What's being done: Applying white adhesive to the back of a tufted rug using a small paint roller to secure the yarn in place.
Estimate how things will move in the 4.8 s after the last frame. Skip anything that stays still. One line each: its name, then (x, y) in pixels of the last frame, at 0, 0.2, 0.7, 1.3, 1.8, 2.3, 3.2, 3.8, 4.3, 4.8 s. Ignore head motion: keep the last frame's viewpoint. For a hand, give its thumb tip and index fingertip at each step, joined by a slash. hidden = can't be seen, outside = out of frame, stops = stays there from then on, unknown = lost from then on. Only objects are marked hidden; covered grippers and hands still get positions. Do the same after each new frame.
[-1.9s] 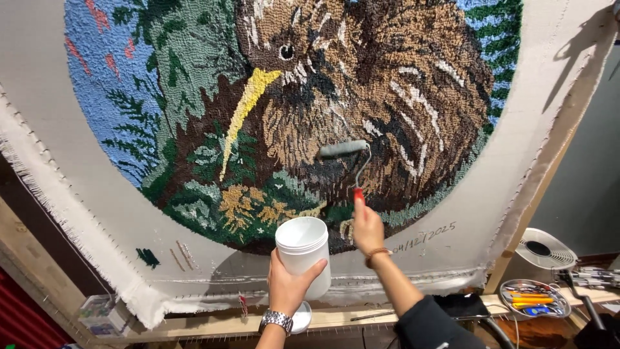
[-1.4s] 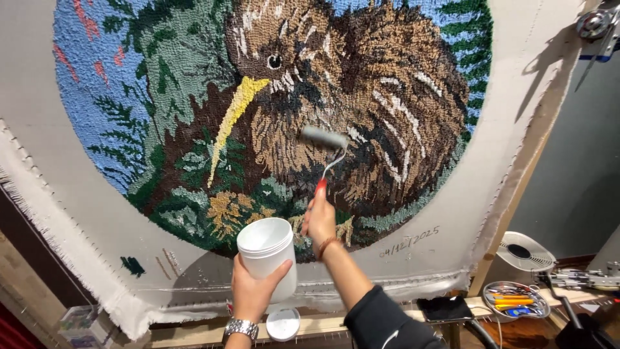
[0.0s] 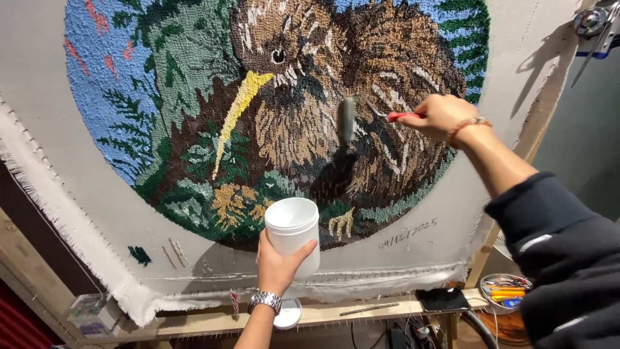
white plastic adhesive tub: (293, 233) (292, 221) (287, 220) (279, 220) (273, 222) (292, 227) (303, 230) (299, 238) (282, 247) (282, 250)
small paint roller with red handle: (347, 120) (302, 130) (349, 128) (311, 127) (316, 129) (360, 139) (358, 146) (346, 152) (374, 161) (347, 169)
left hand: (312, 244)/(274, 226) (315, 234)/(275, 215) (310, 231)/(269, 211) (302, 233)/(262, 214) (296, 236)/(257, 218) (313, 241)/(276, 222) (325, 245)/(286, 224) (322, 253)/(284, 234) (305, 260)/(265, 242) (305, 262)/(264, 243)
right hand: (394, 118)/(425, 134) (347, 127)/(364, 137) (402, 138)/(418, 154) (362, 138)/(381, 154) (367, 143)/(385, 161) (410, 146)/(432, 164) (404, 160)/(424, 173) (389, 166)/(408, 181) (422, 178)/(442, 192) (393, 181)/(412, 192)

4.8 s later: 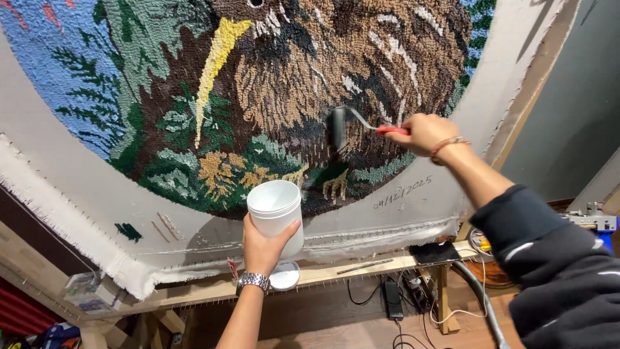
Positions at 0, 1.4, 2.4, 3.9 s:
white plastic adhesive tub: (276, 214) (277, 226) (276, 232) (207, 182)
small paint roller with red handle: (338, 128) (343, 161) (335, 149) (270, 141)
left hand: (300, 225)/(257, 209) (302, 238)/(260, 222) (295, 240)/(258, 228) (225, 191)/(189, 180)
right hand: (387, 138)/(406, 148) (374, 197)/(379, 213) (374, 181)/(381, 200) (308, 171)/(316, 190)

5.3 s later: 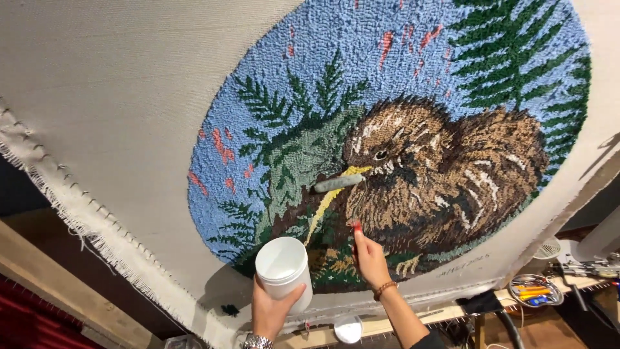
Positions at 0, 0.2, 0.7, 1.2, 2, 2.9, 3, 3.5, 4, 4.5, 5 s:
white plastic adhesive tub: (284, 271) (288, 268) (289, 266) (288, 271) (286, 276) (295, 268) (301, 267) (289, 278) (285, 281) (290, 279) (290, 281)
small paint roller with red handle: (338, 182) (342, 211) (347, 203) (352, 192) (322, 190) (332, 189) (324, 187) (333, 159) (341, 171) (374, 184) (372, 183)
left hand: (303, 286)/(265, 264) (307, 283)/(270, 261) (310, 280)/(271, 259) (309, 283)/(268, 264) (308, 288)/(267, 270) (316, 281)/(276, 260) (322, 282)/(281, 259) (311, 292)/(267, 271) (306, 293)/(262, 274) (312, 293)/(268, 272) (312, 293)/(267, 273)
right hand: (357, 232)/(356, 255) (361, 257)/(368, 280) (379, 246)/(380, 264) (395, 228)/(405, 247) (373, 209)/(384, 215) (382, 214)/(389, 231) (373, 214)/(388, 231) (367, 206)/(371, 229) (373, 215)/(382, 239) (409, 226)/(415, 247) (396, 229)/(398, 252)

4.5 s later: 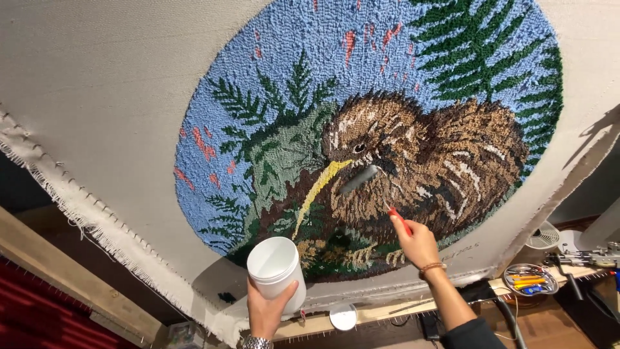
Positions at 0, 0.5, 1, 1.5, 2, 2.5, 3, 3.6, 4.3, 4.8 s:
white plastic adhesive tub: (276, 271) (276, 273) (281, 268) (295, 262) (295, 263) (292, 262) (288, 264) (275, 263) (247, 283) (232, 279)
small paint roller with red handle: (358, 179) (358, 178) (357, 178) (356, 152) (354, 123) (338, 126) (351, 135) (309, 125) (282, 145) (263, 135)
left hand: (295, 284)/(256, 265) (295, 284)/(255, 266) (300, 280)/(261, 263) (313, 274)/(273, 256) (313, 275)/(273, 256) (310, 274)/(271, 255) (306, 273)/(264, 259) (291, 272)/(254, 256) (264, 296)/(223, 278) (247, 294)/(216, 270)
right hand: (393, 220)/(398, 240) (381, 223)/(383, 245) (372, 225)/(367, 248) (376, 202)/(375, 226) (373, 178)/(370, 202) (372, 174)/(373, 194) (399, 169)/(406, 189) (345, 173)/(356, 195) (294, 200)/(289, 227) (271, 194)/(259, 222)

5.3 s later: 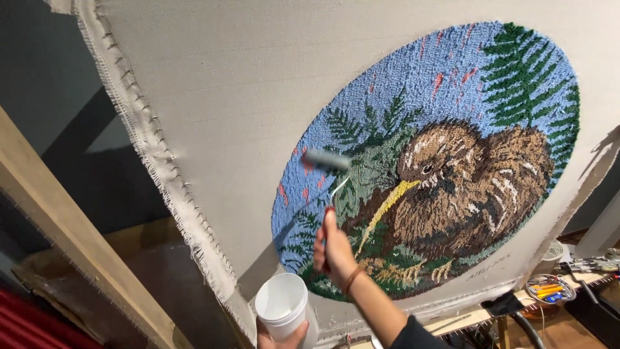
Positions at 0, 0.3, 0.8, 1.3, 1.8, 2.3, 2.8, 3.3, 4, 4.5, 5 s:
white plastic adhesive tub: (286, 309) (276, 316) (266, 325) (261, 333) (251, 343) outside outside outside (255, 340) (263, 330) (268, 326)
small paint roller with red handle: (326, 160) (344, 118) (311, 158) (298, 188) (294, 218) (300, 255) (294, 242) (287, 197) (297, 193) (319, 234) (306, 145)
left hand: (305, 323)/(265, 302) (295, 327)/(251, 315) (286, 337)/(252, 328) (281, 343)/(244, 334) outside/(231, 336) outside outside/(227, 348) outside outside/(238, 333) (283, 342)/(248, 335) (289, 340)/(251, 326)
right hand: (331, 212)/(321, 241) (344, 174)/(332, 202) (322, 209)/(317, 235) (314, 237)/(311, 266) (313, 262)/(313, 290) (318, 296)/(327, 325) (313, 286)/(311, 312) (306, 244)/(304, 269) (318, 238)/(317, 263) (340, 276)/(347, 300) (331, 195)/(331, 220)

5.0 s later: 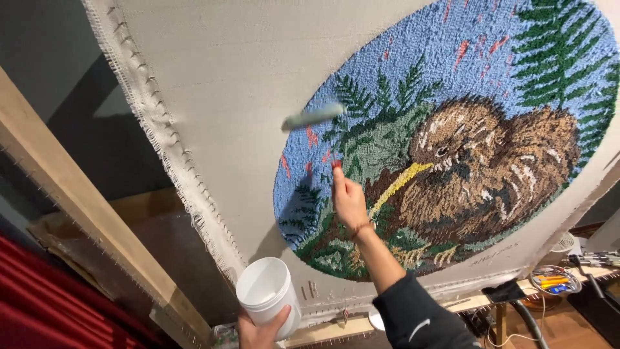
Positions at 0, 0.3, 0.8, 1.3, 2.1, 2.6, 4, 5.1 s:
white plastic adhesive tub: (267, 294) (269, 295) (271, 293) (272, 296) (272, 296) (268, 297) (290, 315) (279, 286)
small paint roller with red handle: (313, 117) (331, 186) (335, 112) (340, 76) (341, 116) (340, 202) (329, 209) (329, 244)
left hand: (287, 308)/(251, 293) (287, 307)/(250, 294) (290, 306)/(253, 288) (292, 310)/(252, 290) (290, 308)/(256, 293) (286, 310)/(254, 291) (314, 329)/(272, 306) (297, 301)/(266, 279)
right hand: (336, 170)/(334, 196) (347, 231)/(348, 255) (352, 166)/(344, 193) (360, 135)/(352, 164) (356, 171)/(351, 197) (356, 242)/(356, 266) (345, 252)/(349, 279) (343, 283)/(345, 298)

